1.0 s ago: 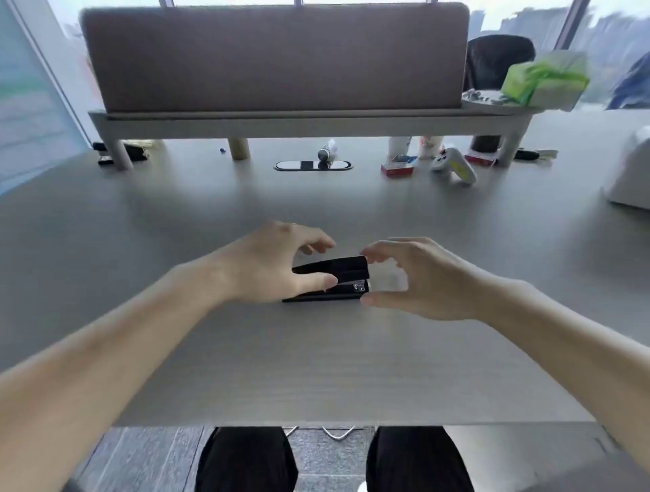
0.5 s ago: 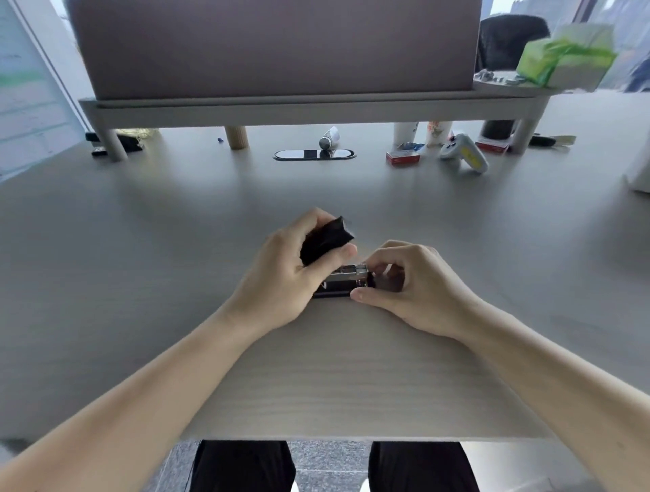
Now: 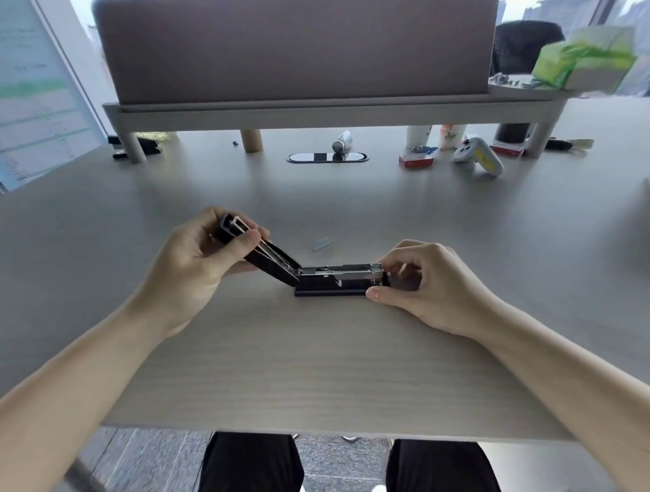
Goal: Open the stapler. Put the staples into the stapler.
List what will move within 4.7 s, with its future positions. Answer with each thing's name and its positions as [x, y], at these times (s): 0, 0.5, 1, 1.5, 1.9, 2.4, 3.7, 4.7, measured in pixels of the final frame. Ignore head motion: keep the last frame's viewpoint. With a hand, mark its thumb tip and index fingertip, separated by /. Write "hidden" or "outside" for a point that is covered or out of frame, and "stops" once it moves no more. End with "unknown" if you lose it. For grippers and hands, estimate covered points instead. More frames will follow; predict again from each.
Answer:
black stapler: [320, 278] [317, 279] [316, 280] [321, 279] [321, 279] [321, 279] [332, 287] [343, 285]
silver strip of staples: [323, 244] [323, 244] [323, 244] [346, 210] [350, 216] [361, 219] [360, 265] hidden
left hand: [259, 232]/[254, 233] [277, 281]/[289, 264] [312, 226]/[302, 216] [336, 215]/[340, 203] [341, 214]/[347, 206] [352, 220]/[345, 216] [346, 269]/[354, 260] [346, 267]/[359, 267]
right hand: [368, 292]/[377, 282] [369, 292]/[378, 282] [368, 289]/[370, 256] [395, 212]/[380, 232] [369, 203]/[366, 221] [369, 220]/[373, 224] [374, 275]/[377, 269] [373, 275]/[377, 271]

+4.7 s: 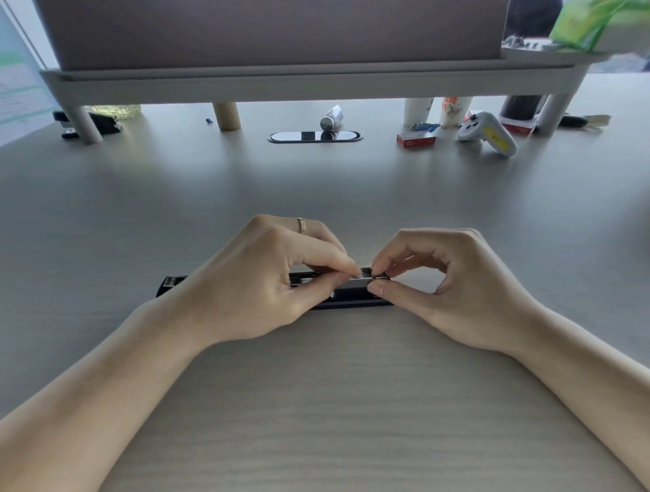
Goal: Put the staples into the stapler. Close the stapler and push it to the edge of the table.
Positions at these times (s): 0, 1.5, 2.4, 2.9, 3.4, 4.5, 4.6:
black stapler: [335, 296] [298, 287] [350, 266] [369, 276] [370, 279] [301, 235] [282, 197]
left hand: [339, 274]/[356, 274] [222, 312]/[231, 288] [363, 276]/[369, 248] [388, 216]/[334, 272] [380, 216]/[333, 269] [283, 253]/[260, 226] [265, 218]/[243, 195]
right hand: [374, 284]/[379, 278] [368, 290]/[368, 252] [371, 286]/[373, 207] [364, 301]/[369, 211] [366, 302]/[374, 203] [363, 312]/[356, 232] [346, 294]/[342, 223]

